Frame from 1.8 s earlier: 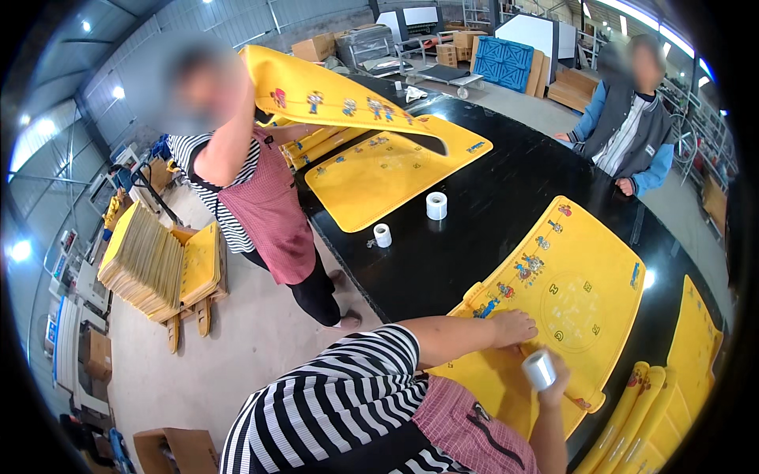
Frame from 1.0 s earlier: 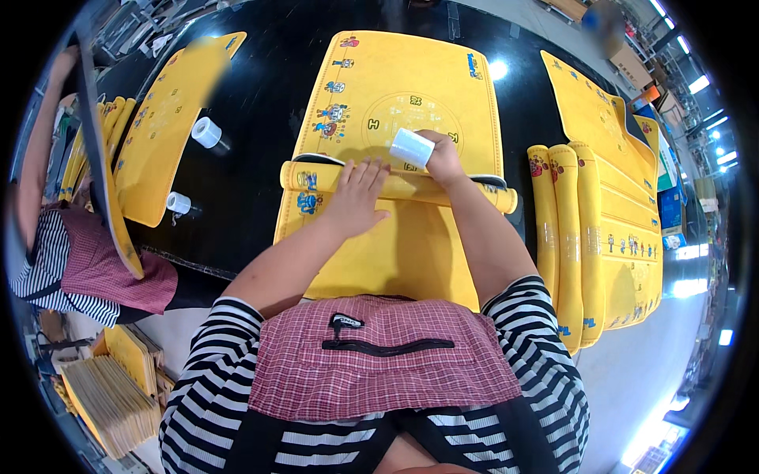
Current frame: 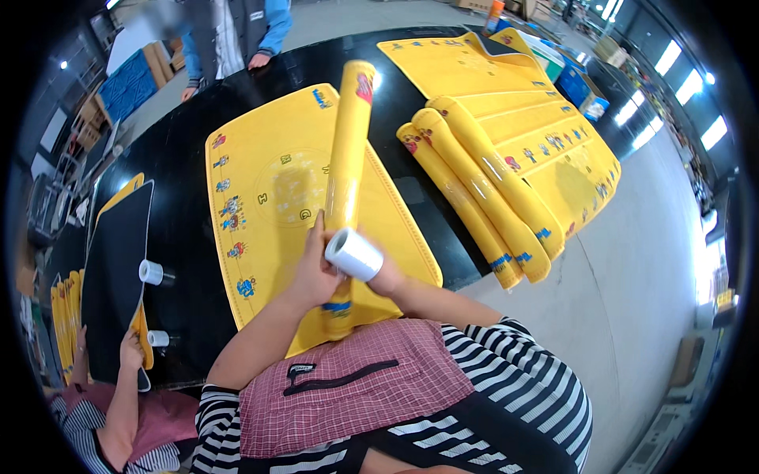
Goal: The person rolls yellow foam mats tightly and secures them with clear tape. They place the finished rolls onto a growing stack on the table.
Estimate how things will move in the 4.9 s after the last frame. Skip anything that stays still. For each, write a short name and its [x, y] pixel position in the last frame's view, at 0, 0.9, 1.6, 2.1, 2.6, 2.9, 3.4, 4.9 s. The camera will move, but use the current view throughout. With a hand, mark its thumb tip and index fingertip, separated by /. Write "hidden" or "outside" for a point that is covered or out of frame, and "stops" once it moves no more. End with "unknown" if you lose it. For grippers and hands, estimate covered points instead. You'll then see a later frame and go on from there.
rolled yellow foam mat: [344, 196] [438, 202] stops
roll of clear tape: [353, 255] [438, 239] [431, 246] [414, 236] [397, 246] [403, 246] [439, 237] hidden
yellow foam mat with black backing: [299, 213] [299, 213] [299, 213] [302, 222] [286, 230] [281, 233] [285, 235] [194, 72]
left hand: [348, 264]/[327, 219] [325, 344]/[324, 324] [272, 326]/[251, 315] [255, 305]/[250, 299] [226, 307]/[220, 294] [234, 319]/[219, 311] [241, 328]/[229, 326] [134, 184]/[128, 173]
right hand: [346, 250]/[332, 231] [446, 236]/[438, 225] [432, 244]/[428, 240] [417, 232]/[410, 233] [402, 245]/[400, 241] [415, 243]/[412, 238] [447, 227]/[443, 221] [192, 33]/outside

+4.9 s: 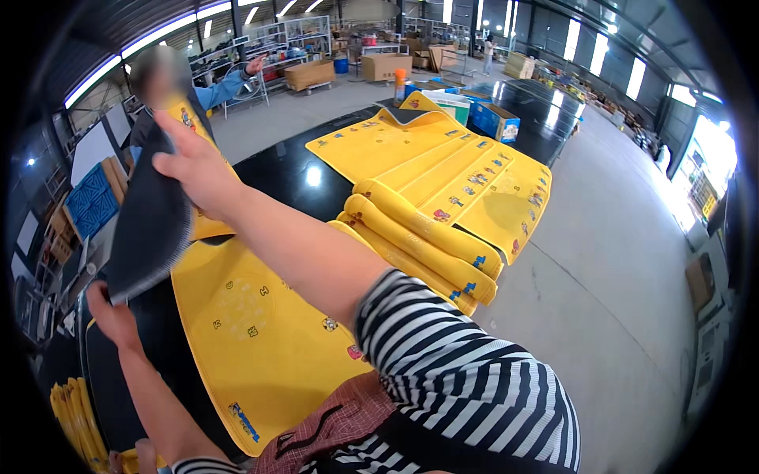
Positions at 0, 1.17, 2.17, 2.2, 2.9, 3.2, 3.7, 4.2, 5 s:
yellow foam mat with black backing: [160, 196] [268, 332] [200, 270] [194, 262] [248, 321] [263, 326] [258, 318] [260, 315] [261, 325]
left hand: [122, 293]/[116, 284] [281, 443]/[278, 437] [131, 307]/[131, 301] [123, 310]/[123, 304] [271, 414]/[273, 408] [279, 426]/[280, 422] [265, 409]/[260, 410] [266, 393]/[263, 383] [285, 409]/[279, 396]
right hand: [162, 168]/[159, 126] [359, 355]/[349, 342] [274, 213]/[267, 212] [274, 206]/[264, 205] [355, 332]/[352, 336] [364, 348]/[364, 350] [356, 352]/[351, 328] [325, 366]/[311, 349] [329, 382]/[317, 373]

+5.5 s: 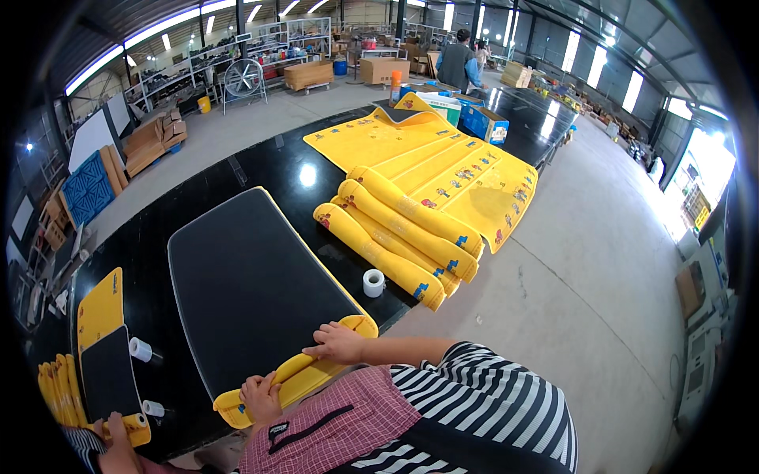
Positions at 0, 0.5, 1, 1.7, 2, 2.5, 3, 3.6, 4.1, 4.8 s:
left hand: [278, 386]/[273, 376] [278, 384]/[276, 378] [281, 385]/[279, 381] [277, 383]/[277, 377] [276, 382]/[278, 376] [276, 378]/[279, 374] [275, 378]/[271, 376] [263, 383]/[268, 378] [261, 384]/[251, 389] [255, 390]/[247, 394]
right hand: [322, 358]/[306, 352] [322, 366]/[308, 357] [324, 366]/[307, 360] [318, 361]/[307, 355] [317, 358]/[310, 358] [312, 354]/[310, 355] [311, 354]/[312, 349] [330, 346]/[314, 346] [335, 340]/[329, 336] [344, 332]/[337, 333]

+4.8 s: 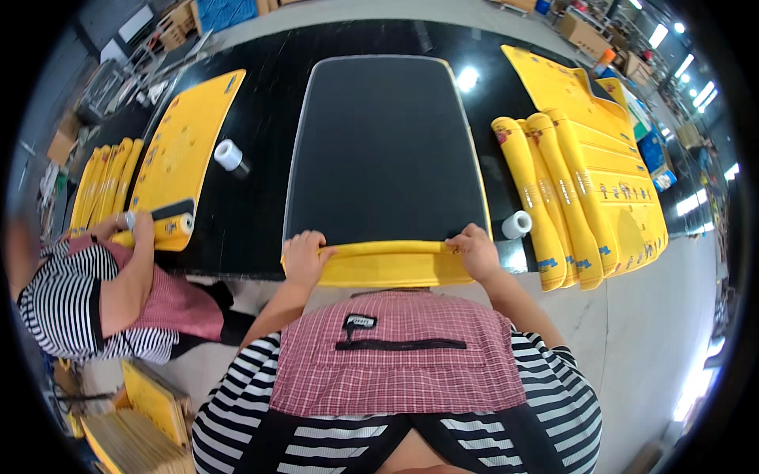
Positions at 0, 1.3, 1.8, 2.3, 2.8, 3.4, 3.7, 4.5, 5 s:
yellow foam mat with black backing: [384, 160] [379, 162] [376, 158] [377, 158] [379, 147] [382, 154] [385, 150] [375, 141] [379, 177]
left hand: [335, 249]/[323, 249] [338, 250]/[329, 249] [332, 237]/[330, 233] [343, 246]/[340, 223] [359, 193]/[343, 170] [359, 171]/[342, 149] [344, 167]/[333, 149] [359, 183]/[352, 167] [360, 236]/[353, 221]
right hand: [459, 248]/[451, 244] [460, 259]/[450, 241] [462, 235]/[453, 227] [445, 263]/[446, 231] [437, 202]/[438, 176] [457, 189]/[448, 176] [440, 170]/[435, 149] [445, 176]/[447, 168] [454, 231]/[457, 222]

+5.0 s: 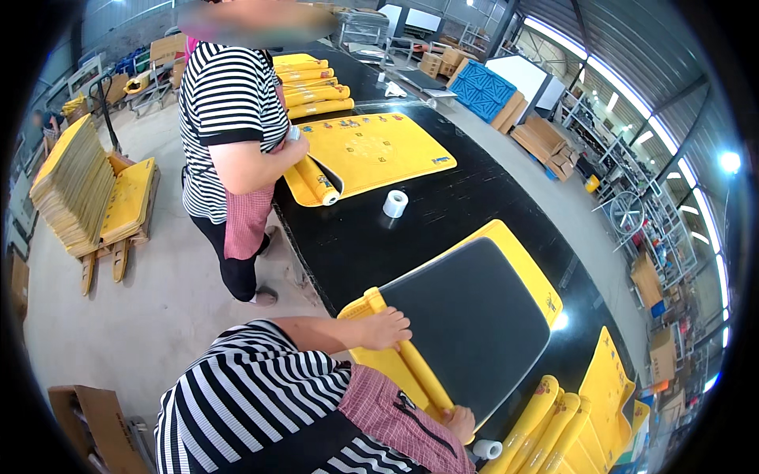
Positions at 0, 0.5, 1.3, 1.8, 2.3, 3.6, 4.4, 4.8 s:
yellow foam mat with black backing: [451, 332] [451, 331] [464, 318] [452, 327] [462, 330] [444, 341] stops
left hand: [398, 349]/[406, 336] [404, 369]/[426, 348] [452, 338]/[461, 314] [434, 358]/[442, 338] [439, 353]/[442, 336] [397, 310]/[399, 301] [391, 304]/[388, 289] [398, 301]/[394, 288]
right hand: [446, 411]/[455, 408] [450, 410]/[463, 399] [467, 392]/[477, 389] [467, 388]/[478, 390] [465, 389]/[478, 385] [485, 416]/[493, 409] [479, 412]/[490, 411] [485, 406]/[490, 404]

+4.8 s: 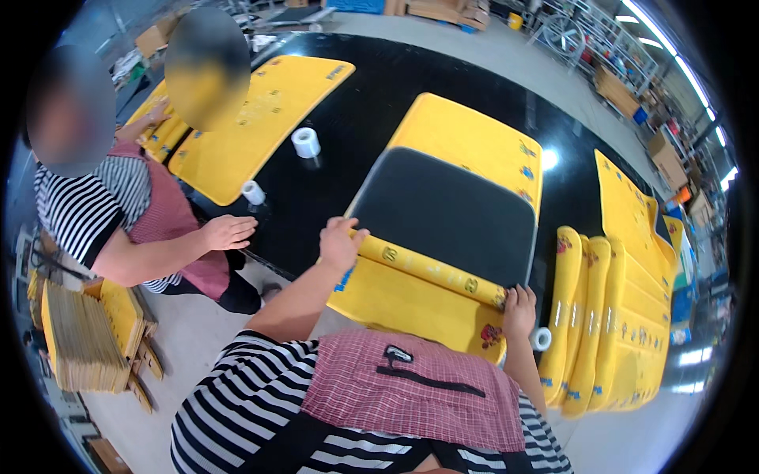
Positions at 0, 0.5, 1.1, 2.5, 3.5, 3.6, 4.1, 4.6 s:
yellow foam mat with black backing: [436, 246] [432, 241] [432, 238] [448, 217] [428, 297] stops
left hand: [365, 234]/[355, 223] [370, 232]/[363, 225] [372, 226]/[358, 214] [445, 243]/[445, 213] [339, 273]/[337, 261] [337, 273]/[334, 261] [334, 275]/[328, 262] [350, 268]/[348, 254]
right hand: [514, 291]/[518, 286] [518, 291]/[525, 285] [464, 289]/[470, 269] [463, 250]/[482, 229] [484, 340]/[502, 329] [487, 340]/[502, 330] [491, 348]/[503, 342] [452, 340]/[470, 315]

